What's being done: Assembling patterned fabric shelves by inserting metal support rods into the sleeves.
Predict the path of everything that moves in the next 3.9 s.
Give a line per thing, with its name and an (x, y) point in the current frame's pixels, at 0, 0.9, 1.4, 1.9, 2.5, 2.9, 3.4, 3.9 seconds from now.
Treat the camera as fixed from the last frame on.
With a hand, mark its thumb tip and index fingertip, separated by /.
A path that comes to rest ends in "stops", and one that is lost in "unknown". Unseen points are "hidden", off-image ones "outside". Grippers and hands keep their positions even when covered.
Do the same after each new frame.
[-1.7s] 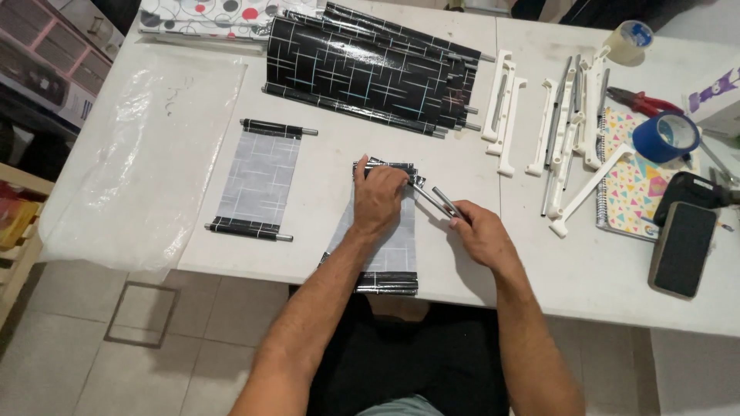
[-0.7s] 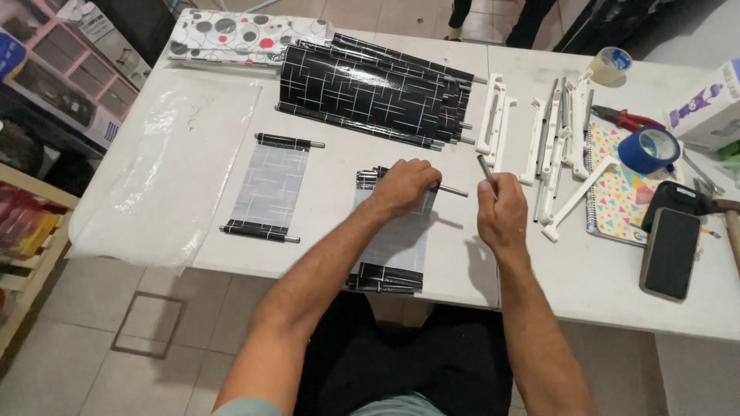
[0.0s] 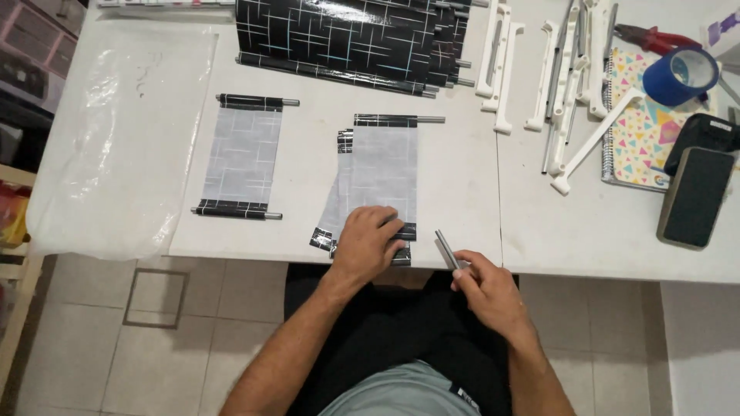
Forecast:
small grey fabric panel with black sleeves: (384, 176) (398, 176) (409, 177) (415, 154) (252, 79) (251, 159) stops
short metal rod: (400, 119) (400, 119) (400, 119) (431, 123) (290, 79) (277, 103) stops
short metal rod: (452, 260) (430, 239) (411, 228) (400, 170) (189, 78) (234, 211) stops
left hand: (405, 243)/(401, 224) (402, 234)/(398, 229) (417, 242)/(416, 236) (399, 176)/(406, 172) (234, 82)/(246, 83) (325, 215)/(329, 202) (395, 165)/(390, 143) (393, 163)/(389, 143)
right hand: (458, 271)/(454, 254) (448, 250)/(441, 238) (424, 212)/(416, 203) (482, 209)/(477, 204) (455, 224)/(455, 214) (443, 220)/(451, 213) (545, 153)/(557, 141) (552, 105)/(558, 102)

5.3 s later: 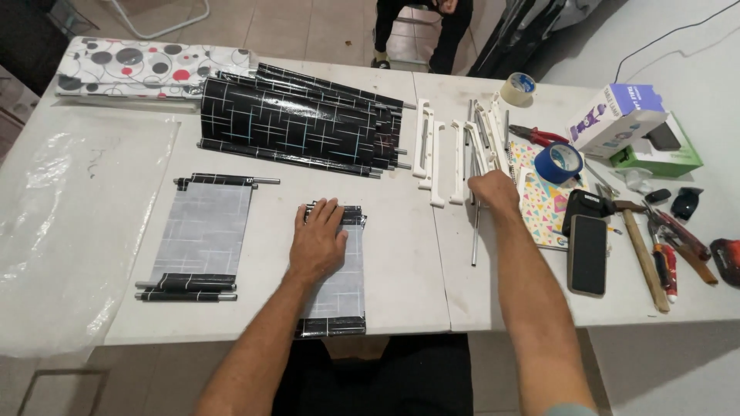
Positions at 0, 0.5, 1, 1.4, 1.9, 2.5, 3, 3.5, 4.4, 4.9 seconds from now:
small grey fabric panel with black sleeves: (336, 273) (336, 273) (336, 273) (337, 272) (338, 274) (335, 278) (338, 283) stops
short metal rod: hidden (408, 228) (390, 226) (389, 233) (387, 236) (390, 237) (401, 242) (399, 242) (400, 247) (402, 250)
short metal rod: hidden (423, 214) (389, 231) (389, 228) (387, 230) (390, 234) (400, 248) (398, 250) (393, 244) (397, 256)
left hand: (345, 230)/(344, 210) (346, 232)/(350, 212) (348, 233)/(352, 211) (347, 233)/(351, 210) (343, 230)/(350, 223) (355, 227)/(354, 231) (366, 244)/(369, 241) (362, 251)/(371, 243) (365, 248)/(380, 233) (365, 251)/(383, 231)
right hand: (475, 184)/(481, 188) (429, 248)/(419, 242) (408, 247)/(400, 244) (408, 253)/(398, 253) (408, 254)/(398, 260) (422, 254)/(412, 250) (434, 237)/(424, 238) (431, 237)/(424, 236) (438, 244)/(433, 246) (438, 245)/(431, 248)

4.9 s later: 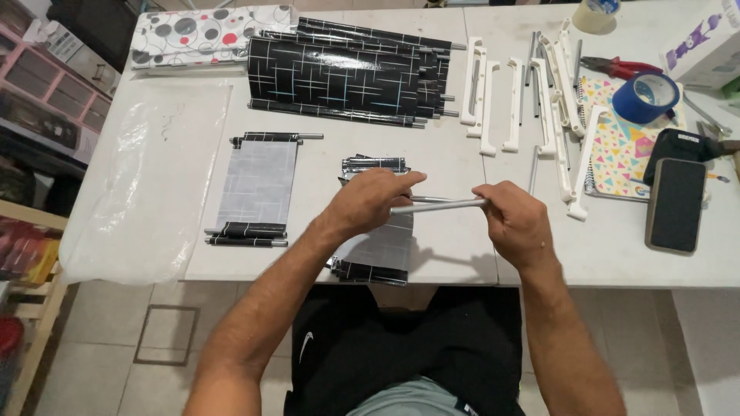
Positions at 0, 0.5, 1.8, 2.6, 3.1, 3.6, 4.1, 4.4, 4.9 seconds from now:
small grey fabric panel with black sleeves: (379, 237) (383, 241) (389, 231) (373, 198) stops
short metal rod: (442, 200) (436, 204) (375, 195) (375, 138) stops
short metal rod: (437, 207) (442, 238) (485, 229) (457, 258) (445, 261) (428, 263) (427, 262) (427, 265) (417, 251)
left hand: (404, 203)/(423, 181) (407, 212)/(426, 180) (431, 195)/(426, 194) (400, 253)/(398, 246) (406, 249)/(399, 241) (391, 254)/(388, 247) stops
right hand: (481, 195)/(473, 198) (480, 196)/(471, 202) (448, 186)/(436, 186) (473, 273)/(465, 265) (459, 274)/(453, 268) (442, 278)/(438, 270) (442, 277)/(436, 273) (446, 277)/(435, 271) (441, 258)/(436, 253)

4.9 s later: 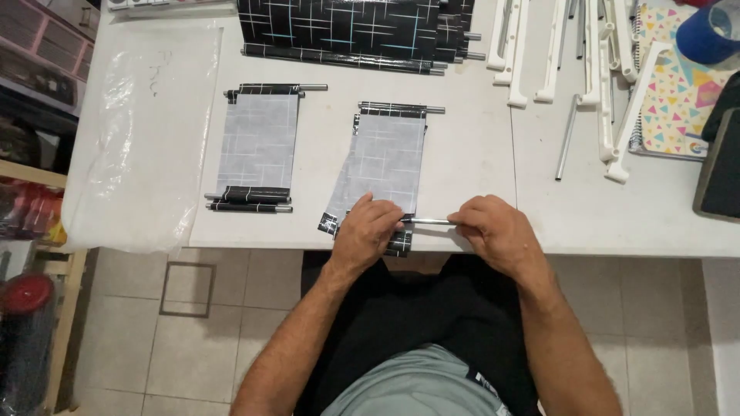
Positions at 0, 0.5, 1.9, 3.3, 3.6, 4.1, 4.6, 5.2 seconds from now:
small grey fabric panel with black sleeves: (387, 163) (392, 159) (245, 127) (255, 174) stops
short metal rod: (432, 221) (392, 206) (212, 151) (247, 232) stops
short metal rod: (567, 138) (567, 138) (567, 138) (569, 26) (579, 12) (502, 137) (487, 140) (473, 132)
short metal rod: hidden hidden hidden (589, 20) (606, 6) (528, 147) (507, 149) (493, 142)
left hand: (405, 223)/(403, 215) (416, 207)/(413, 201) (263, 154)/(263, 155) (398, 223)/(388, 206) (399, 223)/(388, 205) (396, 210)/(394, 192) (425, 140)/(428, 117) (422, 143)/(438, 117)
right hand: (459, 227)/(452, 222) (431, 192)/(431, 190) (491, 191)/(479, 183) (570, 51)/(582, 57) (583, 38)/(598, 51) (505, 177)/(499, 161) (491, 166)/(485, 162) (480, 157)/(472, 155)

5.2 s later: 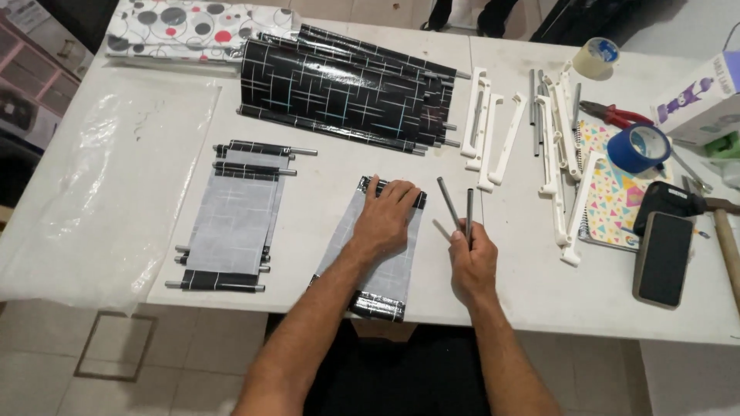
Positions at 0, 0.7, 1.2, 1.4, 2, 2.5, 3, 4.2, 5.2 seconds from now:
short metal rod: (452, 209) (453, 214) (451, 211) (451, 209) (453, 211) (451, 213) (453, 211) (447, 214) (404, 195)
short metal rod: (469, 220) (471, 222) (469, 219) (469, 218) (466, 221) (465, 225) (468, 223) (462, 222) (472, 318)
left hand: (404, 214)/(420, 191) (403, 215)/(414, 193) (402, 218)/(418, 196) (415, 212)/(417, 197) (411, 213)/(419, 204) (408, 213)/(421, 207) (409, 216)/(423, 204) (413, 206)/(422, 203) (390, 321)/(399, 300)
right hand: (458, 232)/(450, 229) (467, 232)/(462, 225) (466, 230)/(461, 221) (466, 230)/(462, 222) (473, 234)/(466, 226) (474, 234)/(466, 226) (477, 235)/(467, 225) (476, 229)/(463, 223) (481, 334)/(469, 322)

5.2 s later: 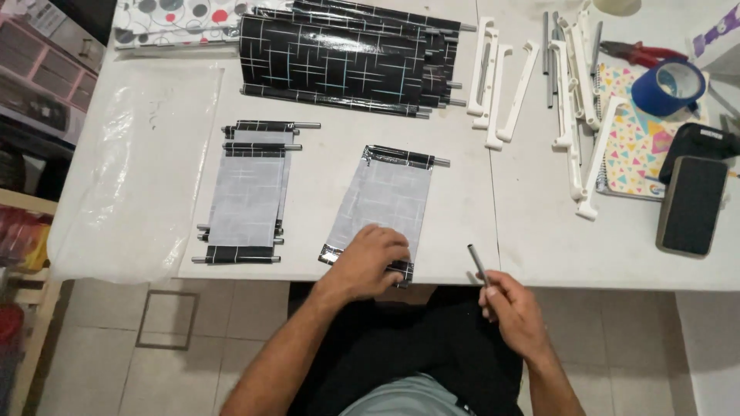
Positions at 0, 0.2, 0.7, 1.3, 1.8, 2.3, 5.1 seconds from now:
small grey fabric panel with black sleeves: (391, 208) (391, 210) (388, 210) (387, 209) (388, 209) (392, 206) (244, 189)
short metal rod: (482, 274) (462, 296) (441, 300) (442, 291) (436, 295) (408, 263) (236, 235)
left hand: (400, 280)/(408, 260) (401, 283)/(406, 261) (401, 277)/(405, 256) (402, 276)/(403, 258) (402, 274)/(403, 262) (408, 273)/(408, 256) (360, 234)/(357, 221)
right hand: (490, 288)/(479, 278) (470, 311)/(458, 299) (449, 313)/(438, 300) (449, 303)/(440, 290) (445, 307)/(433, 292) (414, 261)/(414, 255) unknown

